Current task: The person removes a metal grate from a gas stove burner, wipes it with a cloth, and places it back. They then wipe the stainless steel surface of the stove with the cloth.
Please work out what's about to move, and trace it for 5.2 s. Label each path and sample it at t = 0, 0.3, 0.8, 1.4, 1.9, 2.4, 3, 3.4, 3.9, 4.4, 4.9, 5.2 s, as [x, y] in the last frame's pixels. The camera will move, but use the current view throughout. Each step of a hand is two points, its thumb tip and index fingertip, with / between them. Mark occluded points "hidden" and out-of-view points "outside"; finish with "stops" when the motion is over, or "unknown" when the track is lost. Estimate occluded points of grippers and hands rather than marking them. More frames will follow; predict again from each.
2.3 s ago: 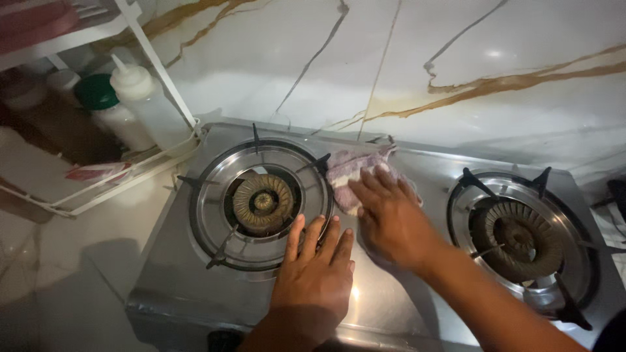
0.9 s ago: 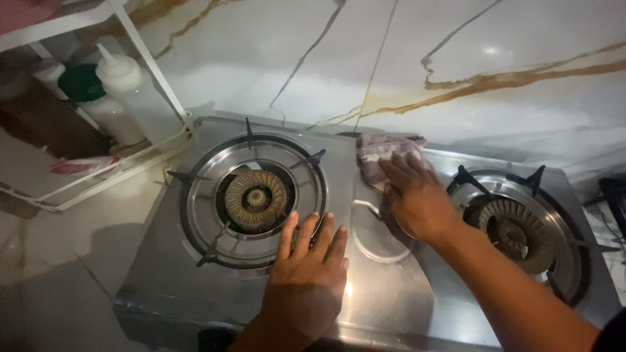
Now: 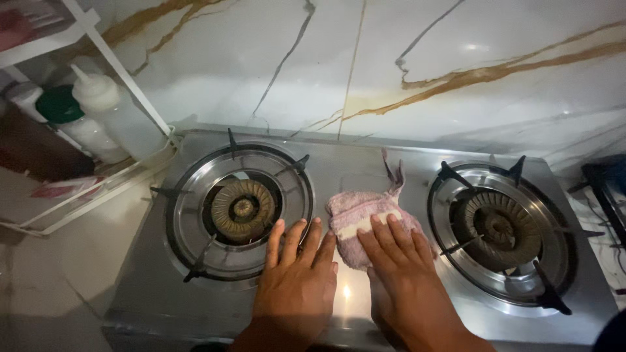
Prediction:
pink and white cleaning cloth: [372, 225] [374, 218] [377, 180] [379, 192] [381, 204] [383, 176] [369, 193] [374, 206] [392, 173] [402, 157] [394, 157] [369, 153]
right hand: [373, 274]/[365, 231] [372, 263]/[362, 221] [375, 210]/[366, 178] [375, 226]/[369, 192] [369, 242]/[370, 204] [375, 205]/[373, 175] [363, 228]/[358, 195] [363, 247]/[365, 207] [380, 204]/[384, 173] [390, 182]/[392, 154] [384, 185]/[383, 156] [364, 184]/[359, 154]

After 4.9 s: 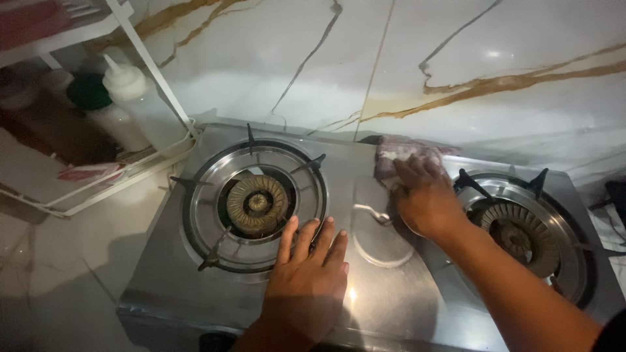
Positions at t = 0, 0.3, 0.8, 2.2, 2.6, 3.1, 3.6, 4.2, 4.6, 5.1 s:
pink and white cleaning cloth: [408, 161] [382, 156] [366, 178] [391, 213] [398, 181] [394, 218] [386, 255] [385, 210] [384, 228] [391, 269]
right hand: [395, 189]/[397, 159] [375, 187]/[372, 157] [356, 212]/[352, 177] [385, 258]/[380, 213] [395, 217]/[386, 182] [392, 264]/[383, 219] [364, 307]/[376, 271] [372, 234]/[375, 216] [376, 264]/[380, 242] [380, 313]/[379, 287]

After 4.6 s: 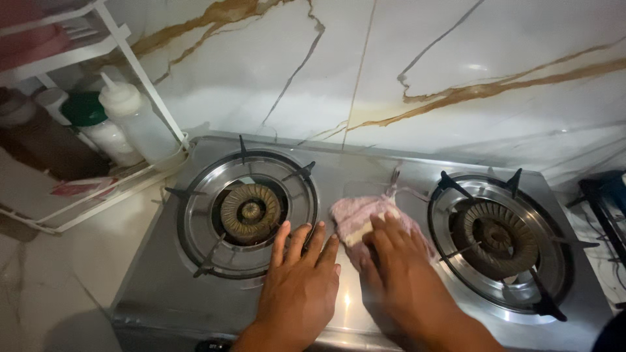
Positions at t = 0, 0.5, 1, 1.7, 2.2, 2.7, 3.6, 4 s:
pink and white cleaning cloth: [374, 229] [383, 269] [378, 226] [380, 254] [375, 223] [373, 222] [361, 229] [367, 228]
left hand: [339, 270]/[333, 236] [338, 273]/[332, 240] [338, 272]/[332, 239] [337, 270]/[331, 244] [337, 270]/[331, 237] [337, 270]/[331, 237] [377, 289]/[373, 247] [378, 280]/[376, 232]
right hand: [367, 263]/[370, 243] [374, 312]/[372, 287] [371, 255]/[372, 234] [372, 297]/[372, 273] [368, 251]/[369, 233] [361, 266]/[366, 230] [391, 247]/[390, 204] [389, 251]/[394, 210]

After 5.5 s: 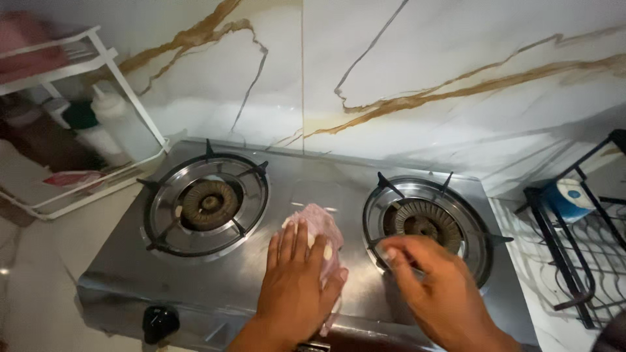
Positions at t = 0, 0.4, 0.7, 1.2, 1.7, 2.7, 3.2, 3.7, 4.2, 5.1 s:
pink and white cleaning cloth: [315, 242] [314, 242] [291, 217] [315, 240] [320, 230] [317, 237] [300, 205] [315, 245] [337, 219] [302, 238]
left hand: [341, 274]/[321, 236] [332, 272]/[320, 234] [302, 239]/[293, 205] [333, 262]/[319, 234] [336, 250]/[322, 215] [335, 257]/[319, 223] [315, 220]/[301, 191] [334, 267]/[317, 231] [356, 235]/[341, 204] [320, 263]/[303, 228]
right hand: [389, 255]/[388, 243] [400, 247]/[413, 216] [391, 262]/[404, 224] [398, 263]/[402, 227] [398, 264]/[402, 230] [395, 262]/[403, 226] [395, 262]/[400, 226] [395, 261]/[400, 226] [395, 260]/[402, 228] [397, 266]/[400, 226]

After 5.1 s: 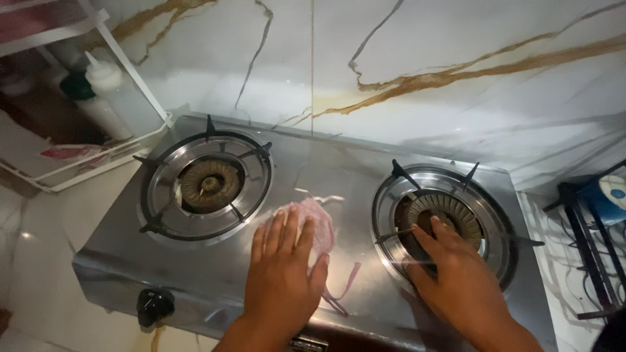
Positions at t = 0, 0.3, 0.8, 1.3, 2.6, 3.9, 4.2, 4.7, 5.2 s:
pink and white cleaning cloth: [305, 231] [321, 238] [331, 198] [313, 165] [343, 256] [365, 296] [387, 307] [325, 285] [285, 262]
left hand: [323, 260]/[307, 219] [343, 268]/[327, 225] [346, 218]/[335, 182] [329, 180]/[316, 153] [360, 296]/[352, 246] [392, 337]/[381, 291] outside/[397, 305] [341, 325]/[343, 281] [296, 292]/[292, 253]
right hand: [410, 266]/[416, 222] [409, 265]/[416, 224] [411, 266]/[415, 223] [410, 262]/[415, 221] [411, 262]/[416, 224] [418, 258]/[420, 229] stops

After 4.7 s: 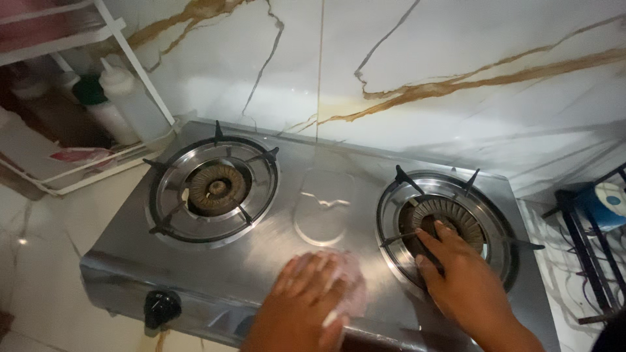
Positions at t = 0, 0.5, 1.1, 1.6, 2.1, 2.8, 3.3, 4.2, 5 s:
pink and white cleaning cloth: [331, 283] [292, 260] [360, 278] [371, 281] [350, 275] [284, 268] [312, 251] [284, 266] [292, 265]
left hand: [347, 321]/[348, 279] [303, 288]/[299, 252] [383, 311]/[374, 271] [388, 319]/[383, 274] [361, 308]/[360, 266] [294, 300]/[287, 262] [326, 279]/[317, 240] [295, 296]/[293, 254] [304, 294]/[299, 255]

